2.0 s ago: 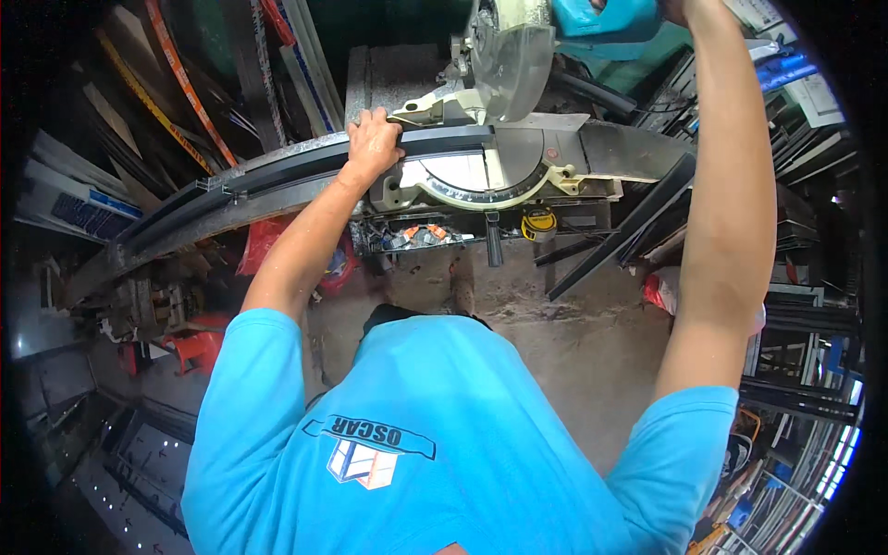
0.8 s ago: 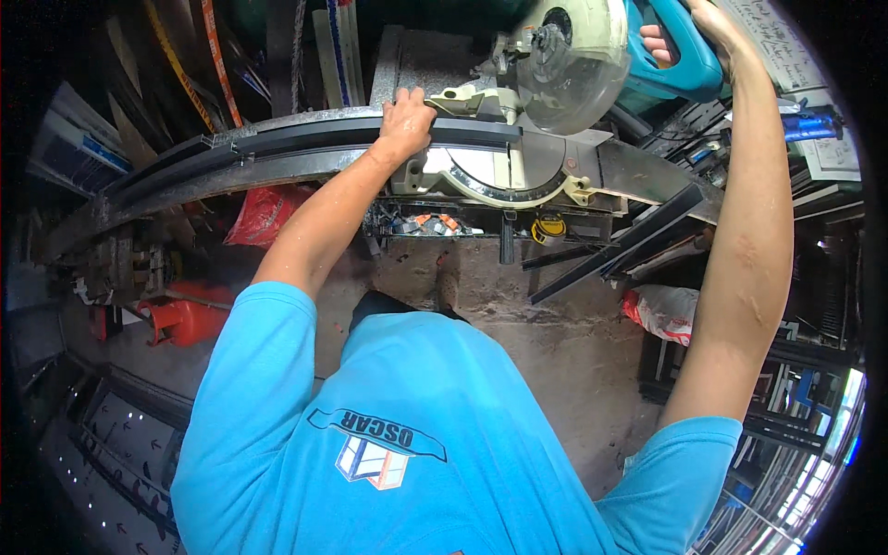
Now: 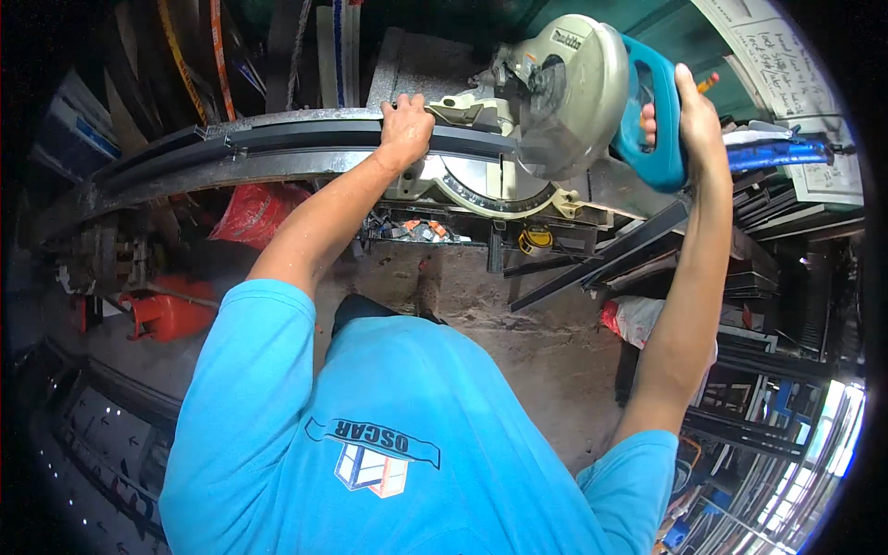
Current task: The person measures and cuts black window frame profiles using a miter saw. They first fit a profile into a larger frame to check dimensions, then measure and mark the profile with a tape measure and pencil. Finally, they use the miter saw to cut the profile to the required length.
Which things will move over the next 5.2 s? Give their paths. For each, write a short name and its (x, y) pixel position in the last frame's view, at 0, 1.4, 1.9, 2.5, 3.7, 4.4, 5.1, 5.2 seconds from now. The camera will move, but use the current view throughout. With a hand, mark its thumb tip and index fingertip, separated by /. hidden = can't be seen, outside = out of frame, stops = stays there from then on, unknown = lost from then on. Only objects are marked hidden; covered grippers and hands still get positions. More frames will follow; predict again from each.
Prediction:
miter saw with teal handle: (590, 100) (576, 129) (573, 137) (567, 141) (564, 149) (586, 97) (593, 88) (593, 88)
black window frame profile: (370, 135) (375, 132) (370, 132) (363, 129) (348, 121) (350, 130) (259, 82) (292, 137)
yellow pencil: (706, 85) (676, 160) (659, 172) (626, 182) (596, 197) (672, 67) (625, 215) (620, 219)
left hand: (416, 136)/(420, 127) (419, 137)/(422, 127) (413, 135)/(418, 126) (410, 137)/(414, 123) (406, 137)/(408, 114) (406, 141)/(413, 119) (232, 29)/(224, 34) (227, 62)/(224, 70)
right hand: (679, 63)/(651, 97) (665, 132)/(629, 157) (658, 144)/(617, 165) (630, 158)/(605, 170) (606, 178)/(591, 191) (672, 49)/(633, 75) (621, 195)/(609, 201) (557, 233)/(562, 228)

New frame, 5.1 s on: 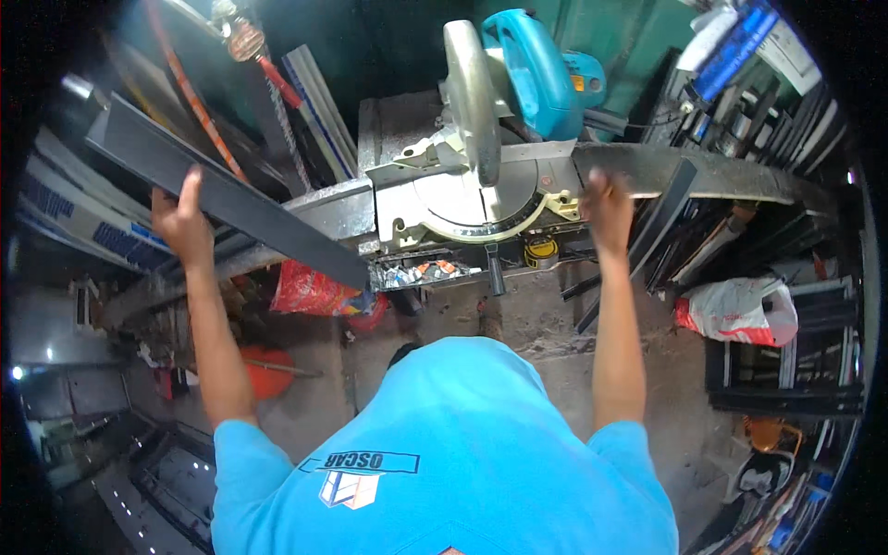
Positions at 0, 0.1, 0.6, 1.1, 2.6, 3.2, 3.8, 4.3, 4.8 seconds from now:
black window frame profile: (229, 198) (282, 224) (377, 215) (376, 224) stops
yellow tape measure: (541, 250) (541, 250) (539, 254) (505, 277) (515, 190) (589, 206) (576, 248) (540, 247) (535, 247)
yellow pencil: (608, 191) (604, 198) (583, 228) (562, 257) (533, 155) (616, 168) hidden hidden (547, 209)
left hand: (201, 169)/(198, 173) (218, 183)/(219, 188) (325, 206)/(328, 219) (469, 252)/(479, 270) (335, 218)/(326, 209) (416, 205)/(407, 202) (411, 205)/(405, 203) (420, 198)/(409, 200) (410, 200)/(396, 202)
right hand: (591, 172)/(588, 184) (559, 237)/(565, 230) (536, 266)/(542, 232) (535, 245)/(518, 245) (521, 208)/(520, 172) (592, 219)/(597, 188) (587, 215)/(581, 228) (569, 232)/(589, 232) (525, 184)/(515, 178)

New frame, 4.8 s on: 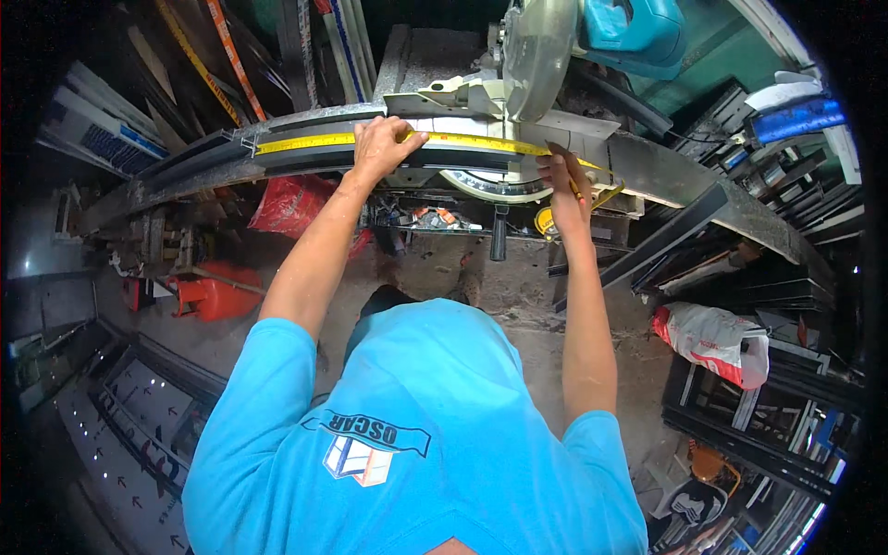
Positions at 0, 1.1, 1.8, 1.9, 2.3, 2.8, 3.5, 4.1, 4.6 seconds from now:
yellow tape measure: (548, 221) (545, 220) (545, 220) (546, 220) (546, 221) (547, 220) (551, 190) (560, 204) (528, 340)
yellow pencil: (573, 186) (554, 164) (551, 162) (551, 162) (551, 162) (555, 160) (539, 202) (579, 228) (531, 340)
left hand: (426, 138)/(409, 137) (418, 138)/(400, 137) (417, 138)/(399, 138) (418, 139)/(400, 138) (418, 138)/(399, 138) (416, 137)/(399, 137) (404, 118)/(391, 114) (400, 98)/(393, 94) (336, 96)/(341, 89)
right hand: (559, 154)/(547, 145) (514, 157)/(523, 159) (513, 154)/(523, 158) (514, 151)/(524, 156) (512, 151)/(522, 154) (518, 151)/(523, 154) (543, 191)/(565, 205) (530, 204)/(570, 216) (514, 332)/(518, 320)

